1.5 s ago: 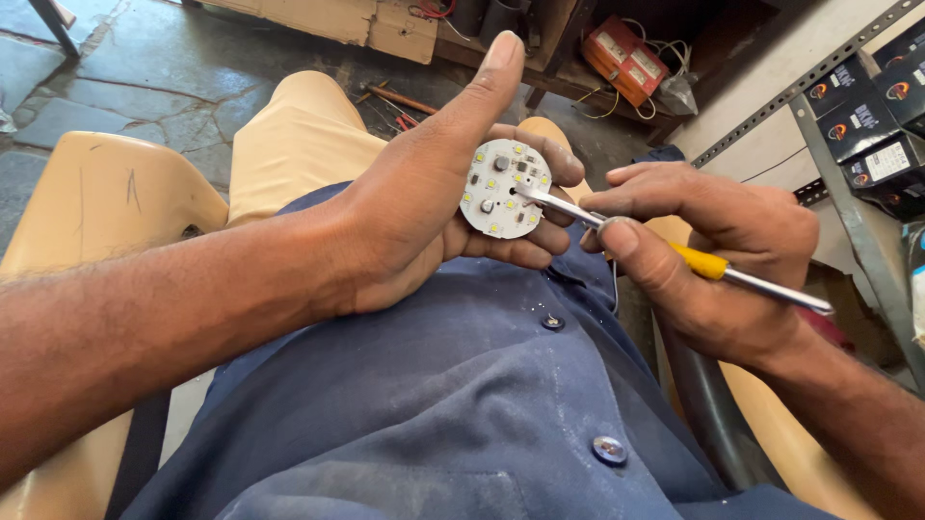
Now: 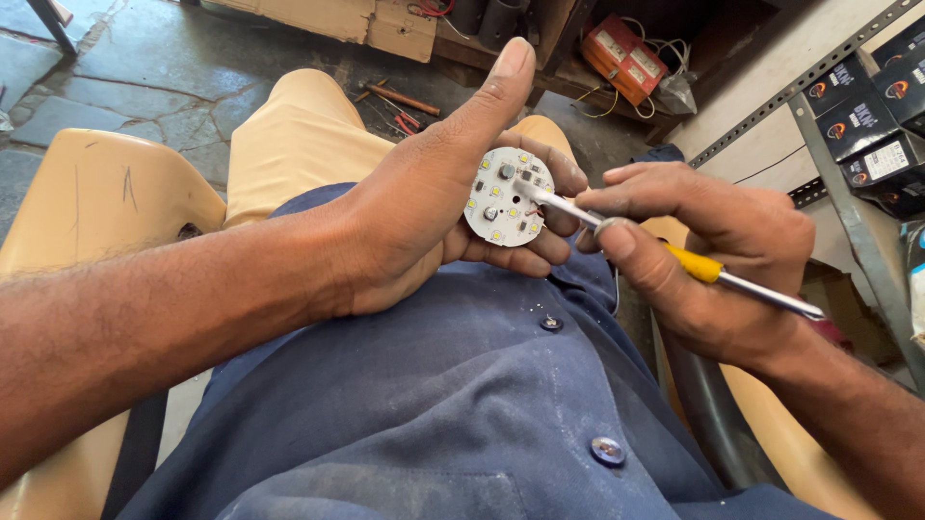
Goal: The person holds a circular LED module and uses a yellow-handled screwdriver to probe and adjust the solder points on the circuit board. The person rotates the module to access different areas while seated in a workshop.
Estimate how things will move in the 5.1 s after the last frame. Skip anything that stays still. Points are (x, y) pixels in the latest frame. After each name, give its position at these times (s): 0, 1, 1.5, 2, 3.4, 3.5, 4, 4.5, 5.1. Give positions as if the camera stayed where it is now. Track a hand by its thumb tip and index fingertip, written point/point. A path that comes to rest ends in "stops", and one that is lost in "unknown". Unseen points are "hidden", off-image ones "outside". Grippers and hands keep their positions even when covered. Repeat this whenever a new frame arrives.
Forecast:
yellow-handled screwdriver: (673, 254) (677, 257) (680, 258) (673, 271) (668, 273) (675, 264) (668, 270) (662, 261) (664, 262)
left hand: (507, 45)/(572, 188) (503, 40)/(570, 182) (506, 41)/(573, 184) (507, 44)/(574, 184) (501, 41)/(570, 178) (501, 37)/(572, 179) (496, 29)/(563, 171) (522, 48)/(575, 196) (526, 59)/(575, 197)
right hand: (608, 229)/(600, 197) (610, 226)/(598, 198) (614, 228)/(604, 201) (603, 249)/(597, 221) (598, 250)/(594, 219) (610, 240)/(606, 210) (607, 250)/(599, 217) (601, 247)/(592, 202) (600, 247)/(592, 198)

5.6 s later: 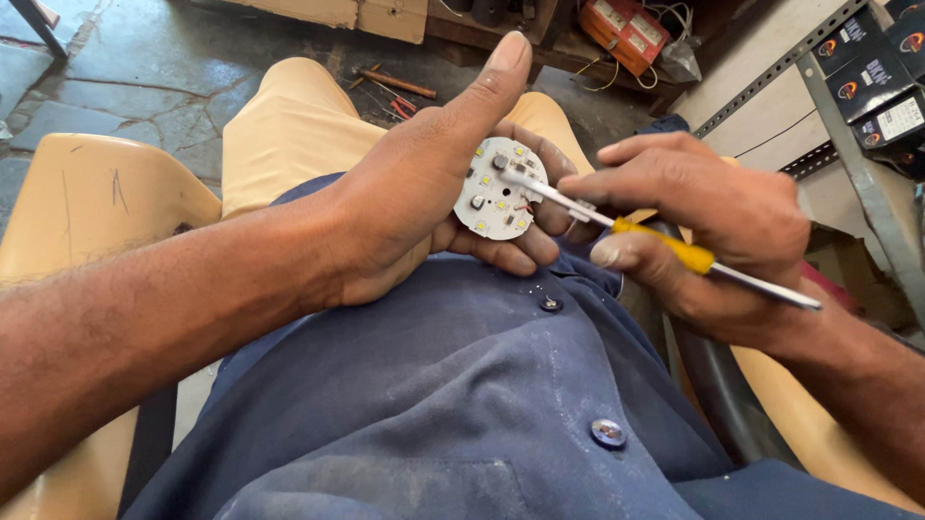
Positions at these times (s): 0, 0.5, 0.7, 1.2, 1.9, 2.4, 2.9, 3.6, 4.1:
right hand: (590, 251)/(586, 180) (585, 290)/(567, 194) (592, 256)/(587, 172) (589, 230)/(589, 187) (600, 217)/(594, 182) (601, 227)/(593, 196) (596, 228)/(591, 197) (598, 224)/(599, 183) (597, 218)/(597, 173)

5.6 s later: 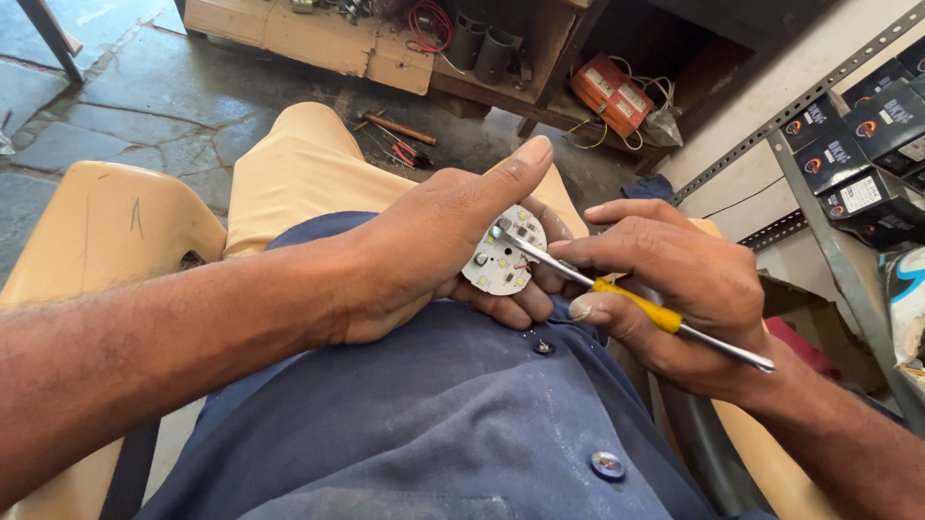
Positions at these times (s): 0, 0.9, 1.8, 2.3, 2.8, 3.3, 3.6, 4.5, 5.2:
round white LED circuit board: (503, 250) (494, 227) (495, 233) (503, 203) (504, 197) (514, 219) (511, 219) (524, 214) (527, 215)
yellow-handled screwdriver: (637, 305) (639, 316) (637, 319) (634, 308) (629, 303) (637, 288) (636, 291) (651, 280) (653, 277)
left hand: (535, 142)/(561, 252) (538, 187)/(549, 218) (547, 190)/(553, 218) (514, 213)/(541, 182) (510, 240)/(554, 149) (506, 254)/(560, 210) (516, 258)/(557, 219) (525, 256)/(557, 212) (528, 260)/(566, 194)
right hand: (567, 305)/(565, 248) (576, 309)/(568, 265) (571, 311)/(564, 264) (570, 301)/(567, 250) (559, 299)/(563, 244) (587, 282)/(580, 235) (580, 289)/(578, 237) (594, 263)/(588, 224) (597, 254)/(593, 217)

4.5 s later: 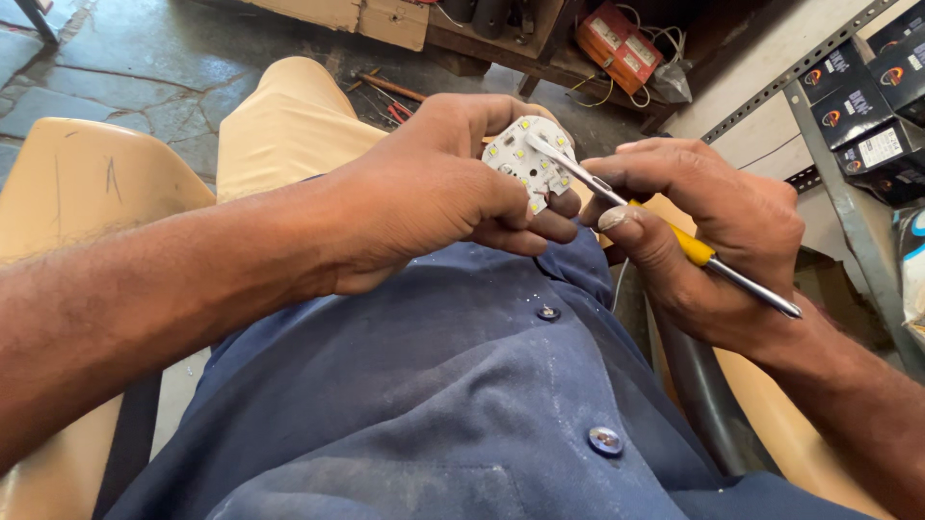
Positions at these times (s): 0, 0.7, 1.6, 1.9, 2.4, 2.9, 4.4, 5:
round white LED circuit board: (529, 162) (531, 164) (531, 167) (527, 167) (523, 141) (522, 122) (532, 113) (526, 115)
yellow-handled screwdriver: (668, 231) (671, 227) (661, 233) (659, 235) (660, 243) (682, 219) (721, 190) (682, 216)
left hand: (529, 208)/(565, 160) (533, 212)/(575, 141) (537, 220)/(579, 147) (535, 218)/(575, 144) (533, 187)/(573, 119) (519, 160)/(565, 114) (522, 156)/(541, 57) (555, 144)/(555, 47)
right hand: (606, 213)/(599, 172) (610, 203)/(605, 163) (597, 212)/(600, 167) (597, 220)/(598, 169) (600, 223)/(592, 180) (634, 183)/(610, 155) (692, 141)/(641, 129) (610, 192)/(614, 141)

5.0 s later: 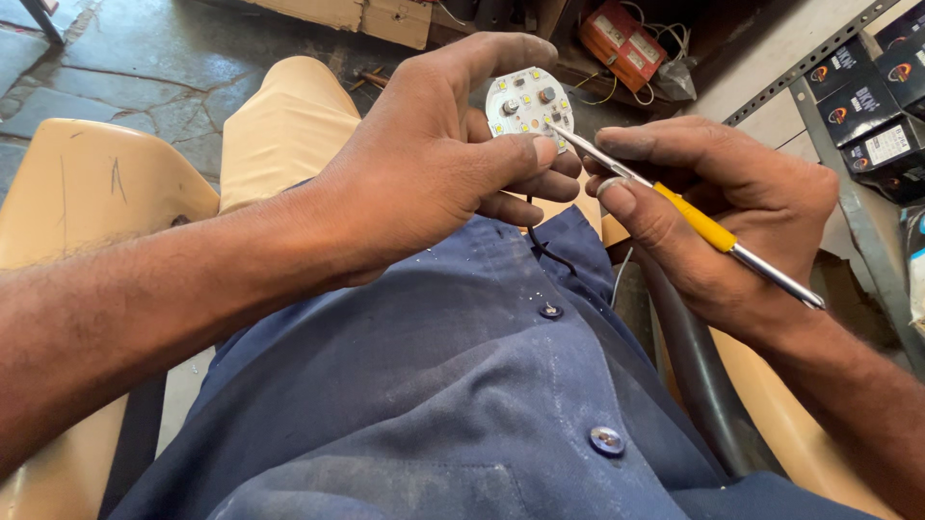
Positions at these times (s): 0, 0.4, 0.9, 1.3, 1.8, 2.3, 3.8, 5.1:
round white LED circuit board: (530, 110) (535, 112) (538, 112) (544, 118) (541, 94) (544, 103) (543, 93) (552, 95)
yellow-handled screwdriver: (688, 212) (692, 209) (696, 208) (699, 208) (689, 229) (689, 234) (714, 220) (715, 209)
left hand: (560, 139)/(559, 41) (549, 141)/(551, 46) (570, 145)/(547, 55) (568, 165)/(558, 62) (558, 152)/(558, 28) (566, 165)/(565, 40) (562, 156)/(564, 12) (561, 166)/(588, 25)
right hand: (615, 187)/(619, 136) (622, 181)/(628, 141) (620, 174)/(621, 131) (622, 171)/(616, 128) (615, 193)/(629, 144) (615, 200)/(618, 157) (643, 172)/(651, 134) (646, 164)/(651, 122)

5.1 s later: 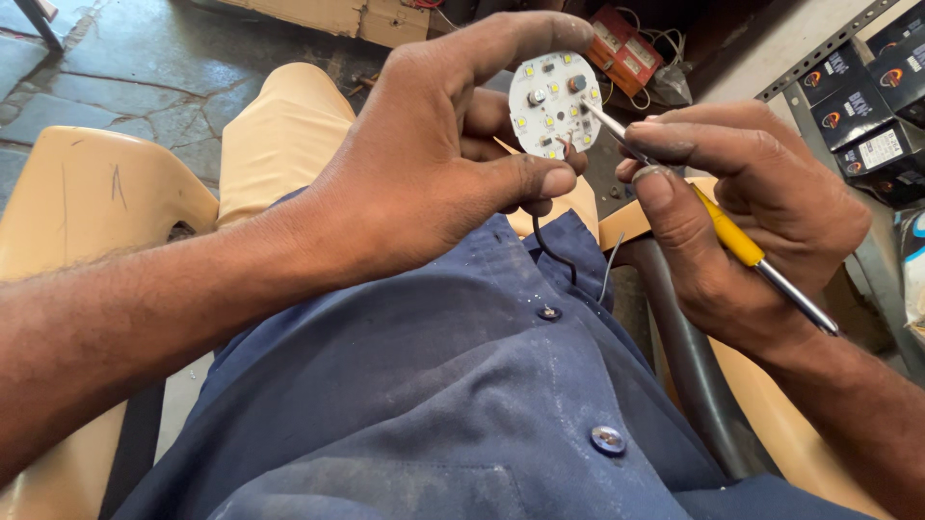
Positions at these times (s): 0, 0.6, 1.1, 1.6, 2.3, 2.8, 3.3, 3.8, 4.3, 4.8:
round white LED circuit board: (555, 105) (558, 113) (556, 110) (556, 111) (555, 108) (559, 114) (564, 127) (559, 126) (560, 127) (566, 142)
yellow-handled screwdriver: (715, 220) (716, 226) (720, 221) (728, 218) (728, 220) (719, 222) (737, 216) (746, 173) (745, 151) (732, 158)
left hand: (564, 176)/(591, 38) (566, 185)/(593, 39) (566, 181)/(597, 32) (566, 183)/(594, 35) (565, 179)/(589, 31) (566, 183)/(602, 32) (550, 195)/(591, 62) (565, 187)/(610, 51) (556, 192)/(610, 69) (552, 207)/(606, 92)
right hand: (647, 174)/(652, 133) (647, 179)/(656, 140) (647, 174)/(656, 135) (657, 172)/(664, 137) (657, 165)/(665, 131) (647, 176)/(660, 137) (673, 166)/(675, 130) (706, 132)/(654, 132) (713, 134)/(670, 158) (701, 138)/(668, 171)

